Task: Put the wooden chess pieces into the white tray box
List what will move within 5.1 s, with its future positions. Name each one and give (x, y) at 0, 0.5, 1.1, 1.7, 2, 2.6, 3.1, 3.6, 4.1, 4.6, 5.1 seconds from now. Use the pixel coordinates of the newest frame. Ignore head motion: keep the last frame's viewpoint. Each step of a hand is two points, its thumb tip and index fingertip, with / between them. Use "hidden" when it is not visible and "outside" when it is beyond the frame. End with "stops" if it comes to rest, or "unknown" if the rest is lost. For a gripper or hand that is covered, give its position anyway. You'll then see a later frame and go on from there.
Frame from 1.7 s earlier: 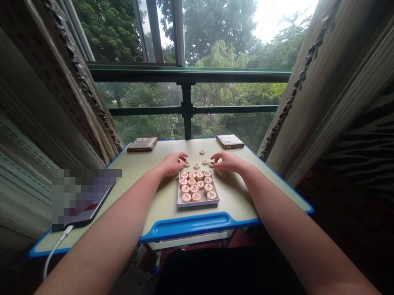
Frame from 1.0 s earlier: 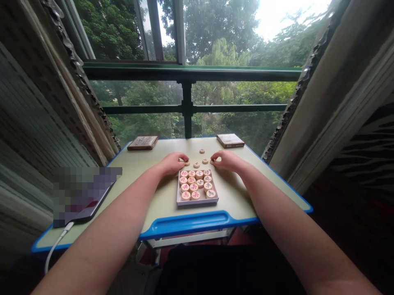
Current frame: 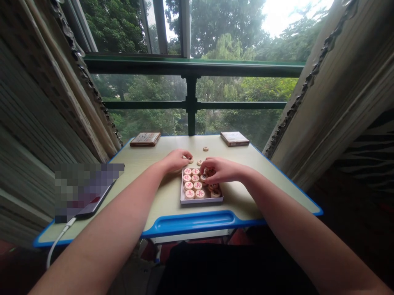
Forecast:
round wooden chess piece: hidden hidden hidden hidden hidden (209, 159) (209, 162) (205, 183) (205, 186) stops
right hand: (205, 183)/(201, 176) (206, 183)/(203, 178) (205, 181)/(201, 179) (202, 177)/(196, 178) (202, 174)/(197, 176) (208, 160)/(207, 156) (207, 166)/(209, 162) (205, 190)/(206, 181) (203, 196)/(210, 183) (207, 189)/(206, 182) (207, 191)/(204, 187)

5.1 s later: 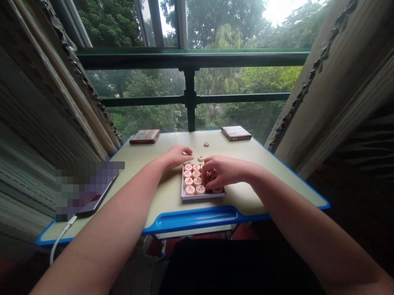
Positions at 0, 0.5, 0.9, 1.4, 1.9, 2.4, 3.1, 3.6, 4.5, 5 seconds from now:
round wooden chess piece: (201, 158) (201, 158) (201, 158) (201, 158) (201, 158) (201, 158) (201, 158) (209, 157) (205, 180) (206, 180)
right hand: (208, 187)/(205, 182) (208, 184)/(205, 182) (210, 183)/(207, 187) (210, 183)/(208, 188) (210, 181)/(207, 186) (210, 179)/(204, 184) (208, 154)/(203, 152) (209, 158)/(208, 157) (207, 187)/(202, 178) (207, 188)/(205, 181)

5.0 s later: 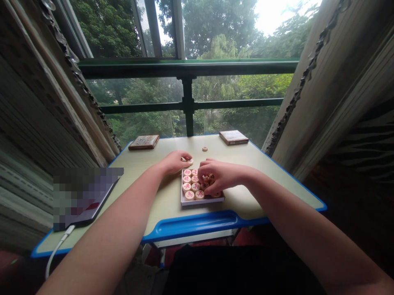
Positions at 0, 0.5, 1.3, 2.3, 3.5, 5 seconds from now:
round wooden chess piece: (190, 161) (193, 157) (204, 165) (207, 192) (207, 193) (207, 196)
left hand: (194, 164)/(192, 160) (196, 161)/(195, 156) (199, 165)/(203, 153) (200, 162)/(202, 155) (199, 160)/(201, 159) (199, 161)/(200, 160)
right hand: (206, 193)/(204, 186) (207, 177)/(204, 175) (205, 171)/(203, 164) (211, 195)/(207, 191) (210, 192)/(208, 191) (205, 181)/(204, 179)

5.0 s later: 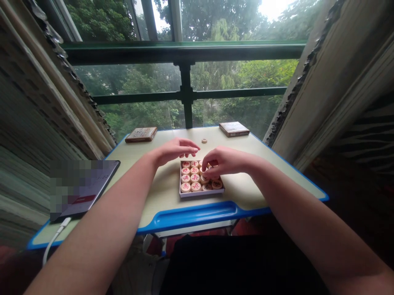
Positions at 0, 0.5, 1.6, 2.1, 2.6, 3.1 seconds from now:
round wooden chess piece: (204, 141) hidden (215, 148) (216, 150) (206, 167) (210, 186)
left hand: (199, 152)/(200, 151) (189, 151)/(191, 152) (183, 146)/(184, 146) (177, 148)/(178, 148) (173, 151)/(174, 157) (175, 154)/(177, 159)
right hand: (206, 173)/(204, 171) (206, 148)/(204, 141) (215, 152)/(211, 145) (214, 154)/(213, 150) (207, 171)/(203, 162) (210, 190)/(205, 182)

